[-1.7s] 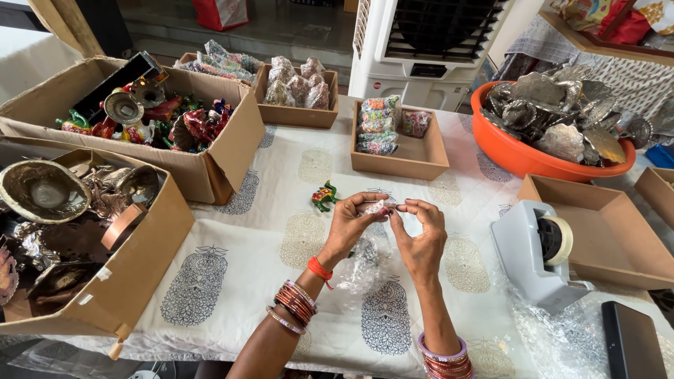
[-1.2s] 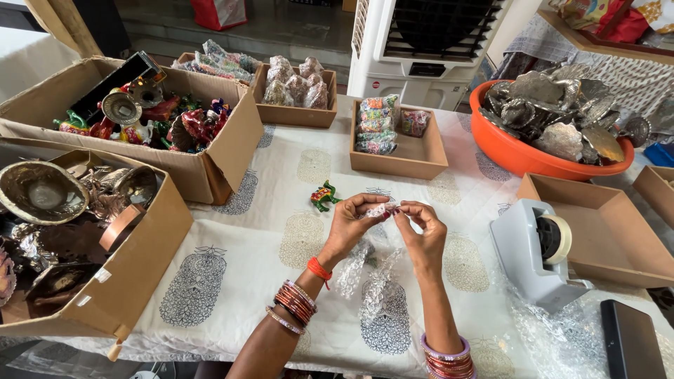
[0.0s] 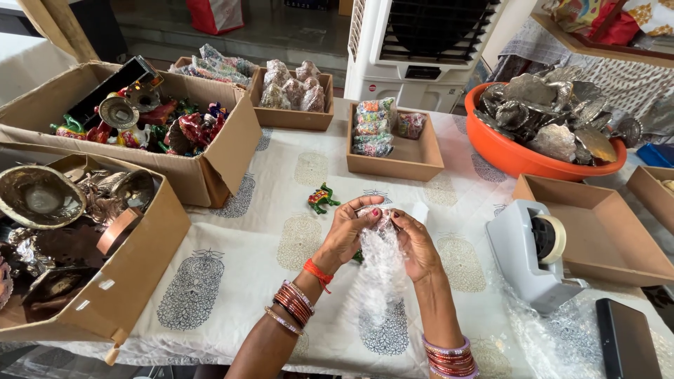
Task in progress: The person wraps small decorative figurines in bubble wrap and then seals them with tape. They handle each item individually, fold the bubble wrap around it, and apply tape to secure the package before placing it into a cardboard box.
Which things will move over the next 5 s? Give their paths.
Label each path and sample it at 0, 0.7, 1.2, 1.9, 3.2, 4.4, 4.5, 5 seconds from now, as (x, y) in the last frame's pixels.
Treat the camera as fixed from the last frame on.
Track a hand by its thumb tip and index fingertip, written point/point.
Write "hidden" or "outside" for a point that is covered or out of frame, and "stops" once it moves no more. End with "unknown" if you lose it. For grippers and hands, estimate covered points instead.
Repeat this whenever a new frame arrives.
small clear bubble wrap sheet: (377, 263) (374, 261) (368, 264) (382, 258) (342, 259) (345, 265) stops
left hand: (379, 214)/(382, 201) (379, 213)/(378, 202) (380, 218)/(381, 205) (380, 212)/(378, 200) (356, 216)/(356, 207) (360, 219)/(357, 213) stops
right hand: (397, 218)/(391, 212) (392, 217)/(391, 214) (394, 219)/(395, 217) (403, 214)/(396, 213) (504, 294)/(495, 288) (519, 363)/(518, 352) (519, 368)/(518, 358) (528, 367)/(516, 349)

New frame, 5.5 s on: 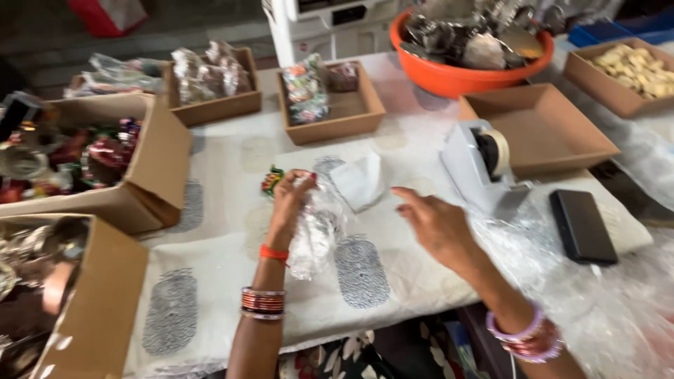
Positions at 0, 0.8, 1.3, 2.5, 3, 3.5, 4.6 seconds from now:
small clear bubble wrap sheet: (315, 232) (327, 220) (330, 225) (351, 210) (349, 200) (334, 193) (332, 180)
dark blue-green painted figurine: (326, 223) (326, 223) (326, 223) (323, 220) (312, 182) (317, 185) (307, 176)
left hand: (308, 179)/(306, 176) (314, 183)/(304, 189) (313, 182)/(293, 163) (321, 241)/(336, 210) (320, 192)/(312, 161) (328, 188)/(313, 169) (316, 180)/(301, 169)
right hand: (402, 204)/(390, 186) (343, 197)/(343, 169) (347, 198)/(346, 189) (361, 189)/(360, 169) (343, 179)/(347, 178) (335, 194)/(336, 186) (358, 167)/(363, 162)

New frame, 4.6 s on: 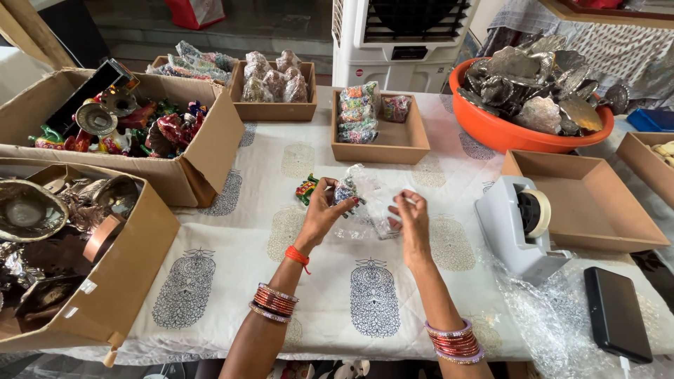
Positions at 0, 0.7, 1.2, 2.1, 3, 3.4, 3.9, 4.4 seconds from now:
small clear bubble wrap sheet: (369, 204) (364, 203) (363, 212) (365, 216) (369, 223) (366, 222) stops
dark blue-green painted figurine: (347, 195) (346, 203) (350, 208) (356, 210) (364, 219) stops
left hand: (354, 200)/(342, 187) (350, 198)/(344, 183) (355, 204)/(353, 186) (363, 215)/(366, 194) (359, 208)/(368, 199) (356, 206)/(356, 199) (357, 203)/(363, 204) (361, 205)/(370, 206)
right hand: (397, 198)/(403, 194) (381, 210)/(389, 195) (372, 212)/(373, 208) (384, 204)/(382, 195) (387, 205)/(383, 203) (377, 210)/(374, 208) stops

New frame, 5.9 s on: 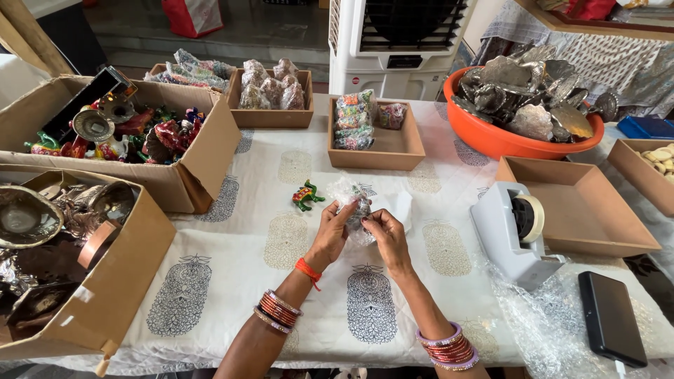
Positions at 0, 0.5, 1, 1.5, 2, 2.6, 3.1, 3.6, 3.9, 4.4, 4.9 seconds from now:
small clear bubble wrap sheet: (354, 210) (361, 206) (368, 214) (372, 217) (378, 224) (378, 220) stops
dark blue-green painted figurine: (357, 210) (361, 206) (367, 213) (371, 217) (374, 225) (374, 227) (377, 231) (378, 229) (378, 228) (375, 226) (377, 221)
left hand: (352, 203)/(359, 199) (360, 213)/(365, 209) (368, 219)/(369, 220) (376, 223)/(373, 223) (385, 234)/(385, 228) (372, 221)/(378, 220) (376, 222)/(383, 221) (382, 226)/(382, 226) (379, 224)/(379, 224) (371, 218)/(371, 216) (371, 218)/(370, 211)
right hand: (366, 220)/(365, 225) (355, 228)/(375, 197) (360, 224)/(375, 197) (376, 213)/(382, 204) (393, 207)/(402, 201) (408, 201)/(398, 198) (390, 209)/(390, 207) (391, 209)/(393, 205) (389, 210)/(391, 207) (383, 213)/(382, 211) (381, 214)/(380, 212)

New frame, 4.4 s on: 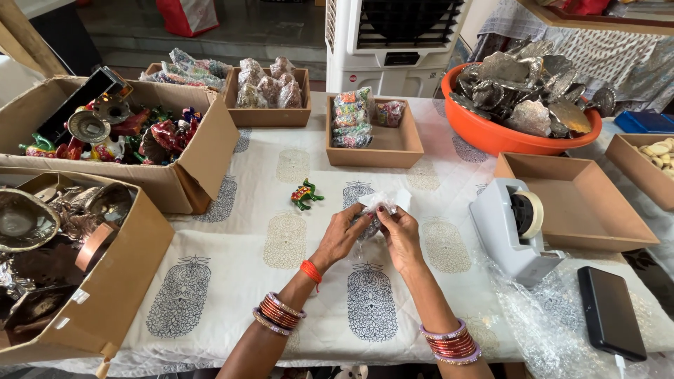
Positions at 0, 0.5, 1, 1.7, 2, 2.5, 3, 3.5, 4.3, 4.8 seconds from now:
small clear bubble wrap sheet: (375, 218) (377, 215) (371, 212) (374, 217) (371, 212) (375, 212) (372, 210) (372, 214) (364, 204) (357, 207)
dark blue-green painted figurine: (372, 223) (374, 219) (369, 216) (370, 221) (368, 220) (372, 216) (368, 215) (368, 215) (362, 206) (356, 209)
left hand: (367, 215)/(368, 214) (367, 215)/(367, 208) (363, 214)/(360, 217) (365, 212)/(364, 212) (361, 208)/(359, 207) (369, 216)/(365, 212) (364, 209)/(363, 210) (374, 222)/(373, 208) (357, 211)/(360, 190) (352, 204)/(350, 194)
right hand: (380, 211)/(379, 208) (378, 212)/(376, 209) (373, 214)/(373, 206) (384, 208)/(385, 208) (379, 211)/(379, 208) (380, 210)/(377, 209) (376, 212)/(378, 199) (383, 208)/(385, 202) (358, 223)/(355, 201) (352, 226)/(351, 213)

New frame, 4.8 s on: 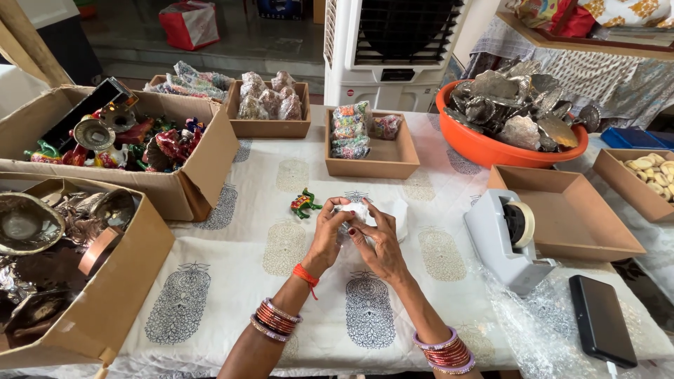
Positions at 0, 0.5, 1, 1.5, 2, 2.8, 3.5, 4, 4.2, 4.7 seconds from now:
left hand: (350, 213)/(347, 203) (355, 215)/(348, 197) (367, 225)/(361, 208) (366, 218)/(365, 213) (364, 218)/(363, 211) (358, 218)/(360, 214) (356, 219)/(361, 214) (353, 212)/(356, 210) (352, 213)/(356, 210) (347, 207)/(348, 206)
right hand: (350, 234)/(349, 222) (365, 221)/(366, 205) (372, 221)/(370, 212) (378, 219)/(376, 210) (372, 218)/(372, 210) (370, 221)/(369, 213) (397, 213)/(396, 206) (417, 216)/(418, 211) (419, 217)/(419, 211) (366, 240)/(371, 226)

